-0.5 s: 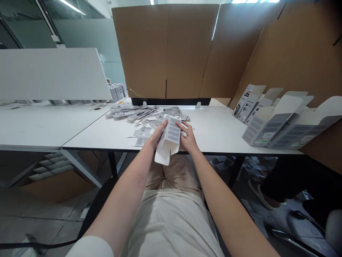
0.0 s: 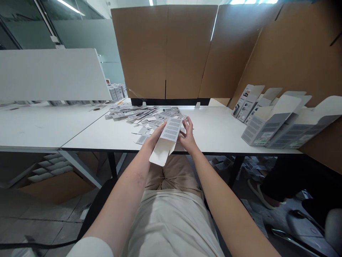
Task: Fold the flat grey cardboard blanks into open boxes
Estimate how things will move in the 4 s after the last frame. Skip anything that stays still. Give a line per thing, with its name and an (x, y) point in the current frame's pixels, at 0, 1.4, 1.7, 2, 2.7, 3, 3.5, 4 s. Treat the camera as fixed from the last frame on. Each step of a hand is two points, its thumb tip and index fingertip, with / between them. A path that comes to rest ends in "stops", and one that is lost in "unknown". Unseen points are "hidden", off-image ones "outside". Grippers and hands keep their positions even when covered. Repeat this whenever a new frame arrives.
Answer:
grey printed cardboard box blank: (168, 136) (168, 125) (166, 124) (166, 123) (165, 122) (165, 122) (164, 122) (166, 124)
left hand: (169, 121)/(176, 126) (171, 131)/(169, 127) (172, 126)/(169, 125) (174, 125)/(170, 125) (176, 129)/(173, 125) (176, 130)/(173, 126) (174, 125)/(171, 124) unknown
right hand: (174, 135)/(186, 116) (184, 128)/(185, 128) (183, 127)/(183, 128) (182, 127)/(184, 128) (175, 130)/(175, 128) (176, 130)/(175, 128) (183, 125)/(182, 127) (175, 130)/(177, 130)

